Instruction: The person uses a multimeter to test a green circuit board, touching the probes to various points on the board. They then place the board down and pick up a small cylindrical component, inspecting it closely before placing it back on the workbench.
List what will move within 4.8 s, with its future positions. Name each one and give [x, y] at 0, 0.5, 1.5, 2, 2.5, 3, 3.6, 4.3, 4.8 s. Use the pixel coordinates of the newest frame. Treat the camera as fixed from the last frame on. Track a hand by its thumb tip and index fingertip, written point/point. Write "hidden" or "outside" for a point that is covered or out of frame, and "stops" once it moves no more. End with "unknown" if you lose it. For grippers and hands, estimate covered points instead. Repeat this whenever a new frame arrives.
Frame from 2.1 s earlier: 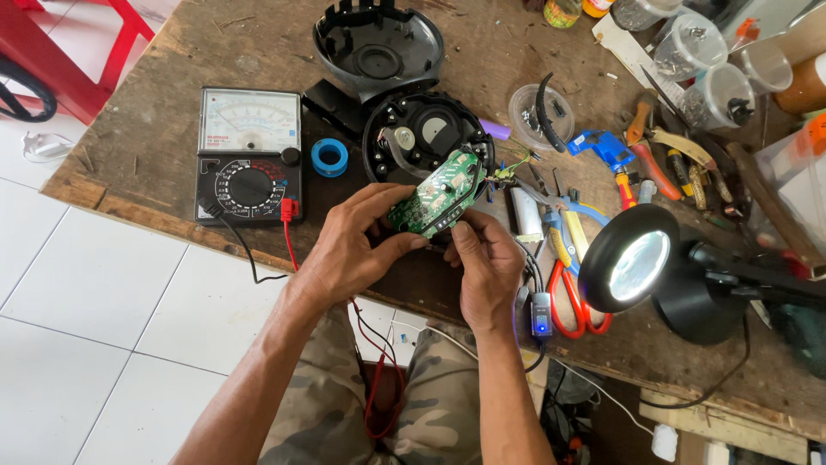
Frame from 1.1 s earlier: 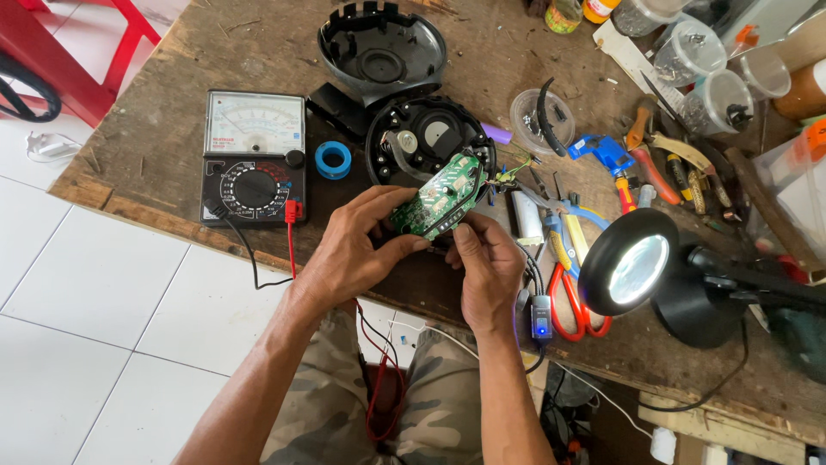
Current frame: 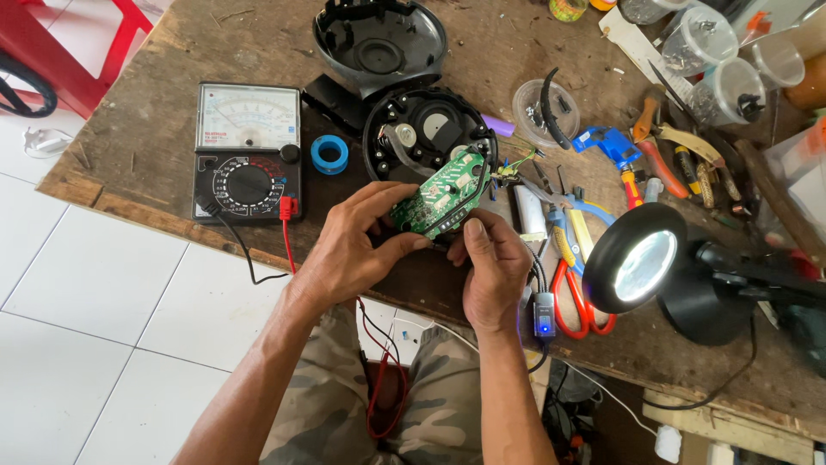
right hand: [471, 221]/[461, 215] [472, 221]/[460, 215] [447, 215]/[451, 222] [449, 217]/[450, 220] [484, 223]/[472, 216] [477, 226]/[467, 215] stops

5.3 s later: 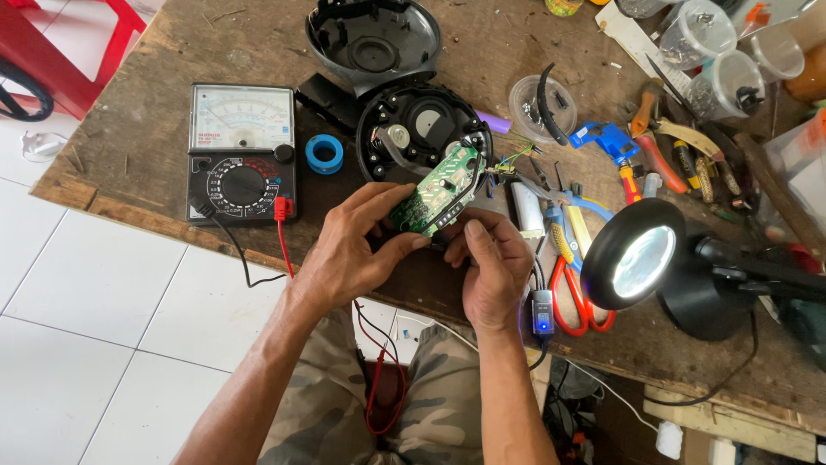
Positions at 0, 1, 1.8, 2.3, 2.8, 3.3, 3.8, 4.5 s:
right hand: [471, 224]/[461, 215] [483, 223]/[483, 208] [432, 232]/[440, 224] [441, 231]/[440, 221] [440, 233]/[442, 226] [440, 232]/[440, 229] [438, 234]/[439, 226] [443, 232]/[441, 221]

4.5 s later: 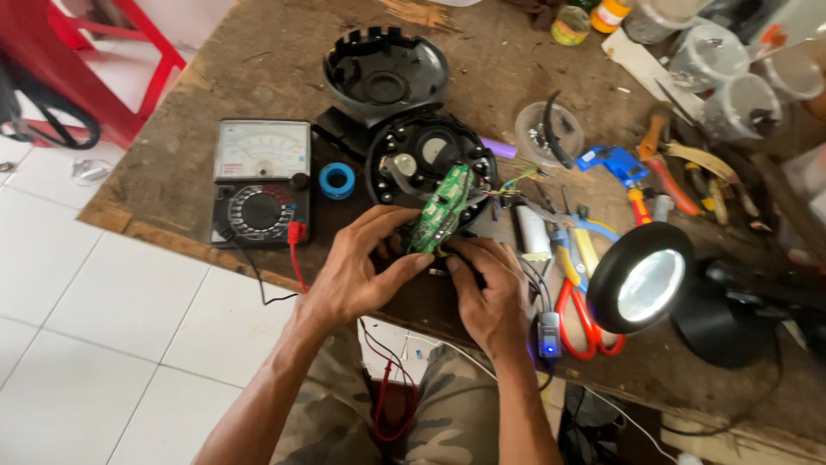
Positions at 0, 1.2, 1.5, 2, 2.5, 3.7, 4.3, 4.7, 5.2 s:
green circuit board: [441, 209] [450, 217] [449, 217] [450, 215] [452, 222] stops
left hand: [429, 263]/[420, 214] [441, 269]/[424, 224] [447, 272]/[427, 229] [448, 270]/[423, 225] [449, 269]/[426, 220] [426, 252]/[427, 215] [429, 255]/[428, 217] [425, 240]/[428, 221] [418, 224]/[424, 227]
right hand: [449, 255]/[447, 245] [455, 259]/[454, 246] [455, 261]/[455, 247] [458, 257]/[453, 250] [460, 256]/[456, 253] [461, 254]/[458, 267] [448, 259]/[451, 254] stops

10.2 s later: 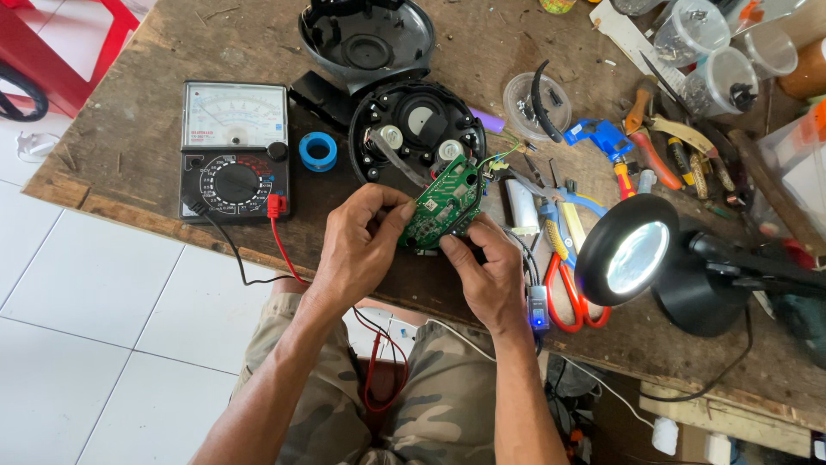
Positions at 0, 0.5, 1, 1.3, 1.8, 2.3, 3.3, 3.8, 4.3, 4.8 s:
green circuit board: [440, 203] [441, 203] [439, 203] [439, 203] [441, 203] [441, 203] [436, 202] [439, 199] [437, 188] [417, 170]
left hand: [404, 198]/[411, 205] [402, 198]/[410, 206] [406, 199]/[412, 208] [406, 200]/[412, 208] [404, 199]/[411, 206] [404, 201]/[411, 200] [430, 247]/[412, 194] [433, 255]/[415, 193] [426, 246]/[414, 190] [402, 221]/[400, 193]
right hand: [446, 237]/[441, 237] [446, 235]/[440, 238] [445, 236]/[441, 239] [446, 235]/[440, 239] [447, 237]/[442, 240] [444, 236]/[444, 243] [461, 234]/[457, 243] [464, 232]/[455, 241] stops

